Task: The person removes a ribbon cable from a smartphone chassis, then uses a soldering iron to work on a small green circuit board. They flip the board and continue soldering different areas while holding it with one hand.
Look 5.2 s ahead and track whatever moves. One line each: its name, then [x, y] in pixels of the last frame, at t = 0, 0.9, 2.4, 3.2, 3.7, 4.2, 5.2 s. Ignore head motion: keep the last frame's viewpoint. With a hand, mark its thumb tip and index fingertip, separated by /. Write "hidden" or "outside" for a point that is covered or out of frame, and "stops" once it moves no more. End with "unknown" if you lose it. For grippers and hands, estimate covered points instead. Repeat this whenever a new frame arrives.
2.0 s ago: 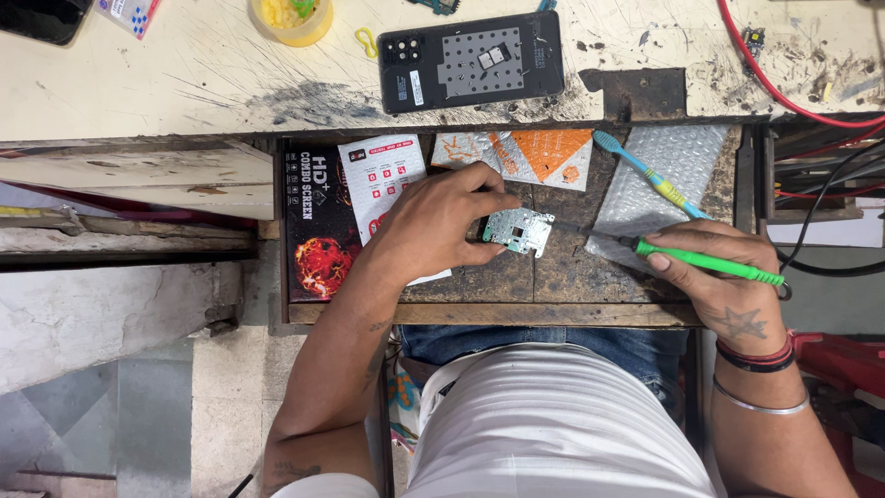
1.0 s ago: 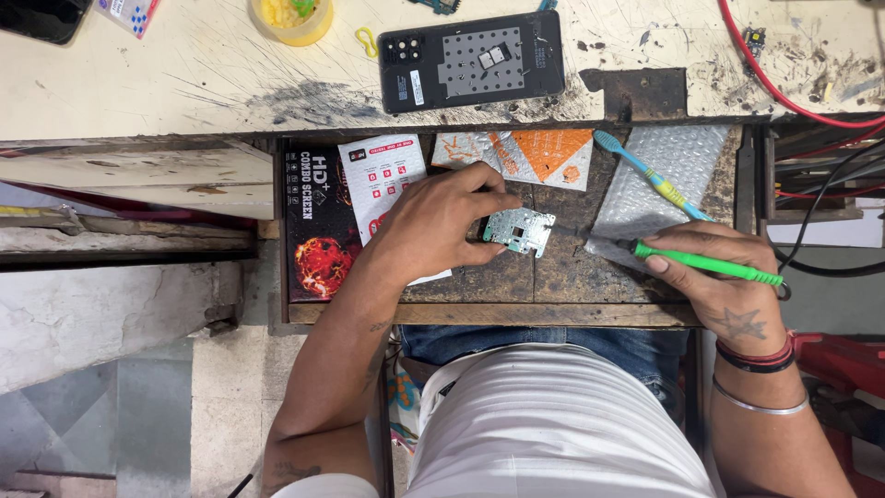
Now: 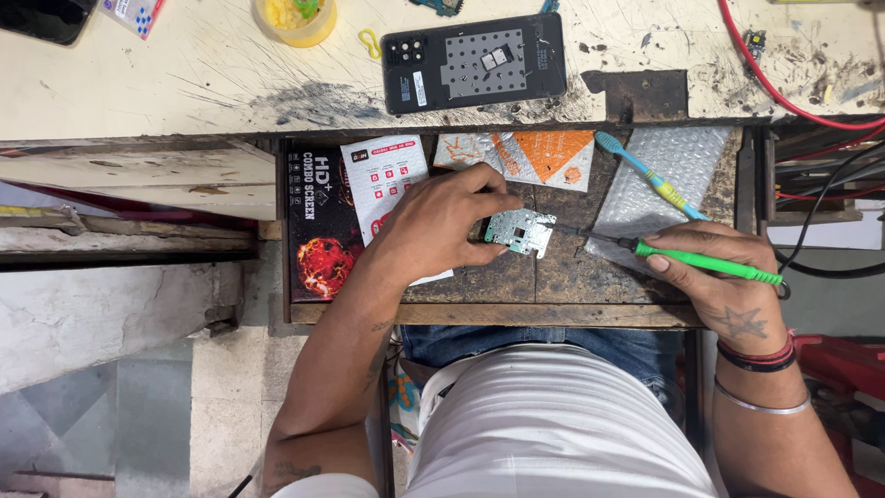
green-handled soldering iron: [672, 256] [692, 255] [619, 275] [630, 269] [661, 265] [666, 260] [649, 266]
metal tweezers: hidden hidden hidden hidden outside [568, 80] [459, 240]
left hand: [498, 256]/[518, 207] [510, 259]/[481, 235] [503, 275]/[513, 202] [506, 258]/[509, 196] [599, 56]/[597, 34] outside [485, 244]/[476, 237]
right hand: [652, 260]/[653, 240] [676, 249]/[683, 239] [602, 266]/[604, 251] [612, 258]/[614, 245] [643, 260]/[648, 248] [650, 258]/[654, 244] [628, 257]/[635, 246]

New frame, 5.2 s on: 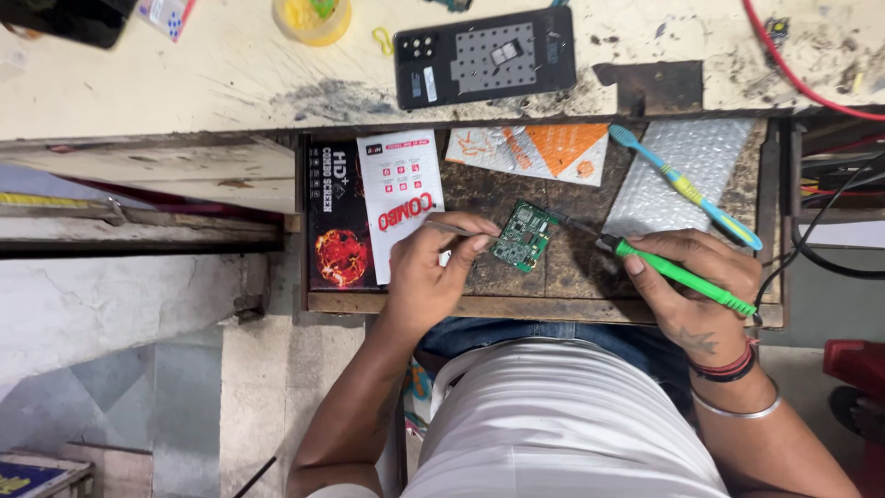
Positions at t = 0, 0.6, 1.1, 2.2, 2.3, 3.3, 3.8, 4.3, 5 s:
green-handled soldering iron: [650, 260] [629, 269] [633, 272] [688, 246] [689, 247] [685, 222] [677, 222] [698, 227] [705, 248]
metal tweezers: [463, 232] [465, 236] [467, 238] [454, 231] [465, 207] [516, 159] [516, 159] [516, 159] [465, 214]
left hand: [485, 236]/[476, 229] [489, 236]/[478, 230] [491, 239]/[481, 234] [462, 239]/[464, 223] [451, 235]/[451, 215] unknown
right hand: [629, 252]/[636, 240] [610, 259]/[615, 246] [612, 265]/[614, 252] [675, 241]/[678, 226] [678, 242]/[684, 227] [675, 219]/[683, 201] [667, 214]/[675, 198] [688, 227]/[696, 210] [687, 239]/[691, 226]

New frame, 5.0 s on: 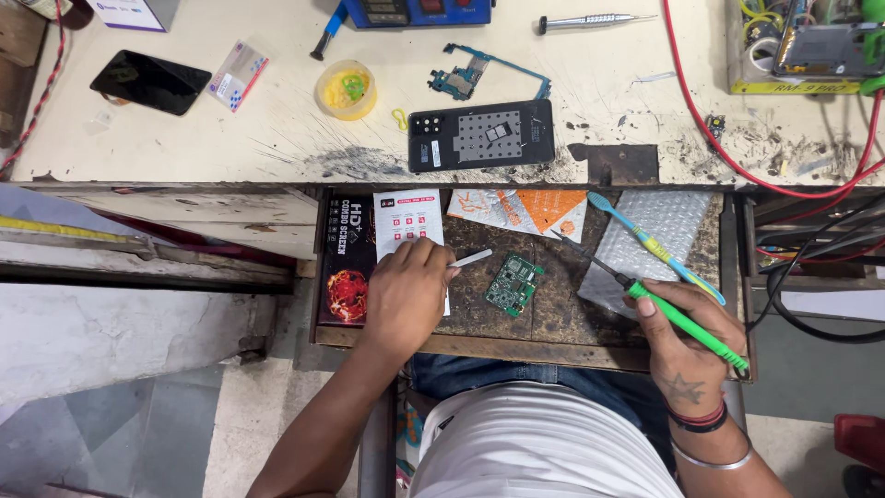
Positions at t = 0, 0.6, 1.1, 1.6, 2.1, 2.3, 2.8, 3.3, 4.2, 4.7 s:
green-handled soldering iron: [660, 304] [635, 305] [613, 314] [609, 314] [607, 317] stops
metal tweezers: [454, 266] [453, 262] [464, 278] [461, 276] [469, 280] stops
left hand: [456, 269]/[446, 261] [465, 264]/[455, 254] [476, 273]/[465, 269] [477, 274]/[467, 270] [485, 278]/[480, 272] stops
right hand: [643, 295]/[647, 284] [622, 301]/[630, 295] [600, 308]/[605, 296] [593, 307]/[594, 295] stops

